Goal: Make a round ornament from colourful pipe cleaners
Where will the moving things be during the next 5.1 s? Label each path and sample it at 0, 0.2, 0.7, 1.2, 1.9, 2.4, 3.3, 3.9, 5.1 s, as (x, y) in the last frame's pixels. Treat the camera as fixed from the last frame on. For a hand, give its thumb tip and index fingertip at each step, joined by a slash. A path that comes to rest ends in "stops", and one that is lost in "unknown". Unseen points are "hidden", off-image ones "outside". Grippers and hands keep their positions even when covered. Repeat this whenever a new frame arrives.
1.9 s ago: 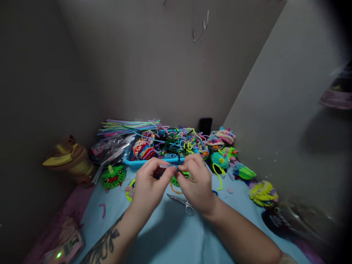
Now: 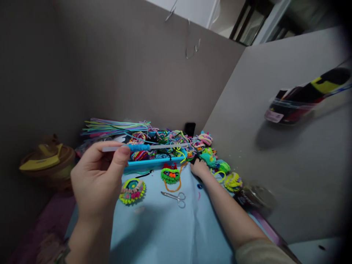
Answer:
blue coiled pipe cleaner: (137, 147) (136, 147) (142, 147) (143, 149) (155, 154) (167, 166) (171, 160) (172, 162) (171, 157)
thin translucent white stick: (149, 147) (146, 147) (149, 148) (150, 149) (160, 155) (161, 162) hidden hidden hidden
black smartphone: (195, 158) (195, 159) (196, 161) (198, 160) (202, 160) (207, 160) stops
left hand: (127, 148)/(123, 146) (125, 147)/(121, 146) (133, 146)/(129, 145) (134, 147)/(129, 146) (148, 153)/(146, 152) (163, 162)/(165, 162) (169, 162)/(168, 162) (172, 159)/(170, 164) (170, 160)/(169, 161)
right hand: (191, 164)/(198, 161) (190, 162)/(199, 159) (191, 164)/(202, 163) (193, 163)/(201, 157) (188, 168)/(187, 157) (168, 169)/(162, 165) (175, 162)/(170, 158) (175, 163)/(168, 160) (177, 160)/(171, 157)

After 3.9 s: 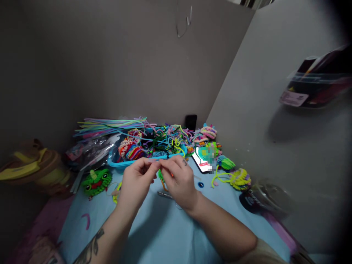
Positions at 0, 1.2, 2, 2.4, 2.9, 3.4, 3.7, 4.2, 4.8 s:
blue coiled pipe cleaner: (161, 165) (159, 159) (160, 163) (160, 164) (163, 159) (162, 161) (162, 165) (162, 165) (163, 158)
right hand: (164, 166)/(156, 162) (167, 161)/(160, 158) (162, 165)/(157, 161) (165, 166)/(159, 162) (168, 162)/(165, 163) (167, 164)/(165, 165) (165, 166)/(163, 170) (164, 167)/(160, 161) (169, 160)/(164, 158)

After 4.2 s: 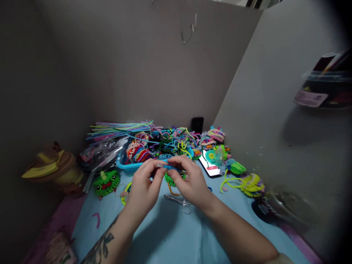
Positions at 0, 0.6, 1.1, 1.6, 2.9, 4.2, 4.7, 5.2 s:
left hand: (164, 168)/(167, 167) (165, 167)/(166, 162) (170, 168)/(168, 171) (167, 165)/(165, 170) (168, 167)/(168, 169) (164, 166)/(164, 160) (166, 167)/(166, 170) (168, 167)/(165, 170)
right hand: (171, 169)/(167, 163) (176, 163)/(171, 160) (176, 166)/(170, 164) (171, 170)/(167, 166) (174, 166)/(169, 165) (174, 168)/(168, 165) (176, 165)/(171, 164) (173, 169)/(169, 172)

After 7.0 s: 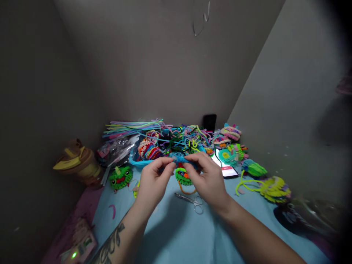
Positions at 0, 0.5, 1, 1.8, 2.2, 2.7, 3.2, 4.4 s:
blue coiled pipe cleaner: (180, 159) (181, 165) (179, 164) (180, 161) (179, 164) (178, 167) (180, 161) (178, 166)
left hand: (177, 164)/(177, 163) (179, 165)/(175, 170) (175, 166)/(177, 163) (179, 168)/(179, 168) (177, 166)/(177, 170) (173, 167)/(177, 167) stops
right hand: (187, 163)/(183, 162) (187, 168)/(180, 166) (185, 168)/(176, 163) (186, 166)/(179, 163) (184, 168)/(179, 166) (182, 171)/(176, 167) (187, 165)/(182, 165) (183, 169)/(175, 164)

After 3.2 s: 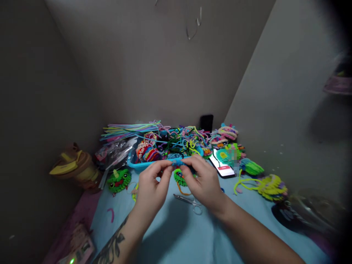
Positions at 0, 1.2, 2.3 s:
right hand: (184, 166)/(179, 166) (180, 171)/(172, 165) (182, 170)/(173, 164)

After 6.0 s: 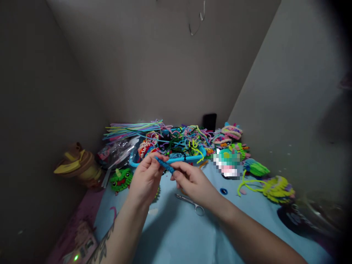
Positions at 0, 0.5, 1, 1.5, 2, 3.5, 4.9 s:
blue coiled pipe cleaner: (164, 164) (169, 162) (168, 161) (169, 164) (171, 167) (169, 167) (152, 166)
left hand: (160, 157)/(162, 159) (167, 160)/(170, 155) (165, 158)/(167, 155) (165, 157)/(165, 156) (166, 160)/(165, 158) (171, 164)/(169, 161) (139, 154)/(148, 156)
right hand: (172, 172)/(167, 173) (175, 169)/(176, 182) (175, 171)/(174, 174) (176, 172)/(176, 177) (175, 175)/(176, 177) (171, 173)/(173, 183) (169, 180)/(169, 185)

